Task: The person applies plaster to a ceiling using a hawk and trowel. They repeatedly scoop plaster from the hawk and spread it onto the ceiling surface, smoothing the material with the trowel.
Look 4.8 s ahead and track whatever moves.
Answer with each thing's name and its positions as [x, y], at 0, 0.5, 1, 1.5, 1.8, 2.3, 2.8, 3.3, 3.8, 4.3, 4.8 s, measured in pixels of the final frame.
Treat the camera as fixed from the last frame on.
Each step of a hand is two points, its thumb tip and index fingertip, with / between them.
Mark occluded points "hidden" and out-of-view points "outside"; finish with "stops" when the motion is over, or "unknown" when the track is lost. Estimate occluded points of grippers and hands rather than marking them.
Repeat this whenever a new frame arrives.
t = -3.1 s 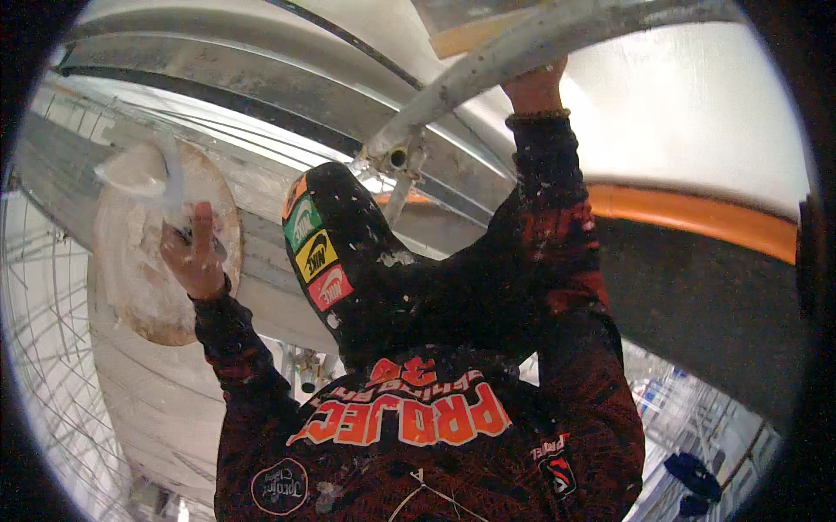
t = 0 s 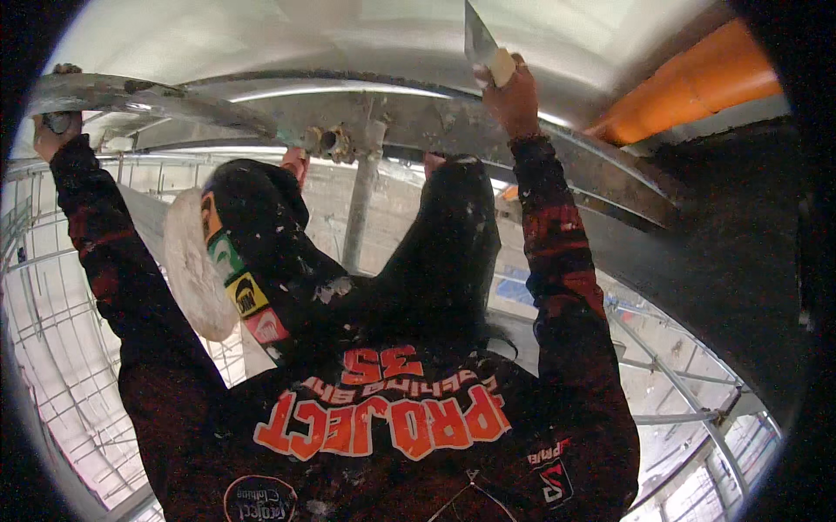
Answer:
wide scraper with wooden grip: [486, 47] [519, 50] [435, 203] [300, 249] [333, 222] [394, 127] [372, 86] [372, 86] [374, 90] [350, 38] [361, 77]
metal putty knife: hidden [73, 90] [176, 176] [265, 236] [292, 209] [273, 204] [260, 226] [253, 250] [262, 239] [270, 229] [264, 226]
right hand: [476, 69]/[483, 56] [519, 73]/[529, 62] [456, 226]/[463, 194] [320, 237]/[315, 225] [357, 224]/[353, 211] [382, 150]/[391, 139] [355, 97]/[368, 87] [353, 89]/[371, 82] [357, 85]/[370, 81] [331, 41]/[346, 34] [342, 84]/[360, 76]

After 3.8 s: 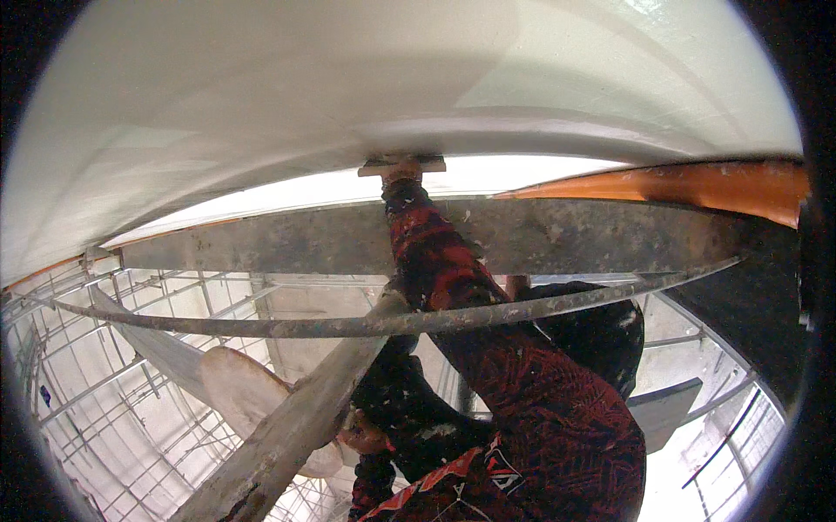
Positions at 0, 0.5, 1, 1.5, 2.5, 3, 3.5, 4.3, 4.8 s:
wide scraper with wooden grip: [401, 164] [382, 120] [402, 169] [403, 166] [380, 204] [384, 168] [391, 159] [462, 190] [539, 379]
metal putty knife: [339, 394] [343, 378] [343, 388] [346, 382] [354, 368] hidden hidden [353, 369] [422, 394]
left hand: [352, 412]/[352, 415] [366, 393]/[358, 394] [367, 396]/[366, 405] [359, 402]/[358, 410] [366, 387]/[363, 397] [365, 398]/[369, 403] [363, 398]/[363, 405] [368, 387]/[357, 380] [397, 423]/[405, 419]
right hand: [378, 162]/[391, 152] [355, 130]/[372, 114] [379, 184]/[401, 167] [367, 166]/[389, 148] [374, 227]/[386, 202] [345, 177]/[376, 158] [358, 164]/[385, 151] [475, 218]/[482, 207] [537, 401]/[550, 391]

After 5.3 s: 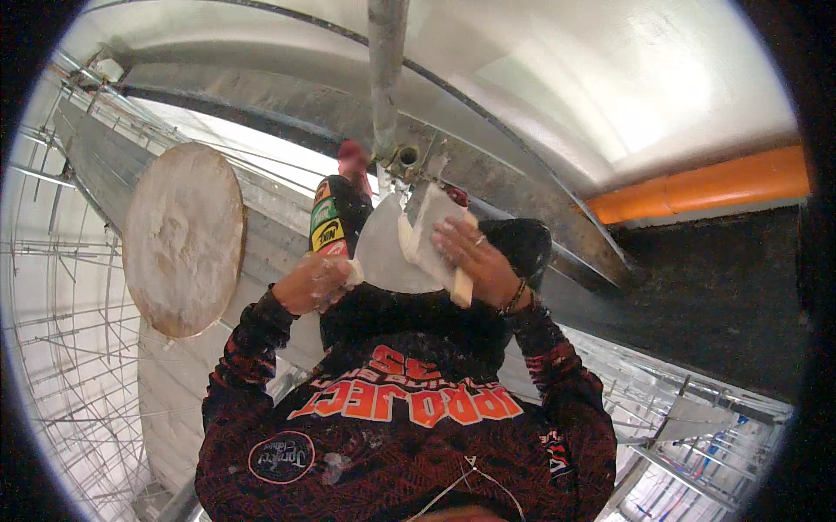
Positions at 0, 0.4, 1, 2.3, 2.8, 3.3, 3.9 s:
wide scraper with wooden grip: [441, 241] [454, 207] [475, 226] [488, 238] [402, 248] [427, 254] [443, 243]
metal putty knife: [389, 253] [227, 178] hidden [136, 232] [248, 176] [357, 224] [330, 238]
left hand: [353, 275]/[351, 279] [221, 232]/[221, 233] [141, 237]/[140, 236] [147, 255]/[147, 250] [273, 200]/[275, 185] [364, 219]/[352, 195] [328, 217]/[333, 207]
right hand: [457, 267]/[436, 239] [458, 227]/[455, 200] [467, 225]/[470, 204] [490, 234]/[503, 223] [453, 237]/[431, 225] [476, 239]/[454, 226] [484, 244]/[468, 232]

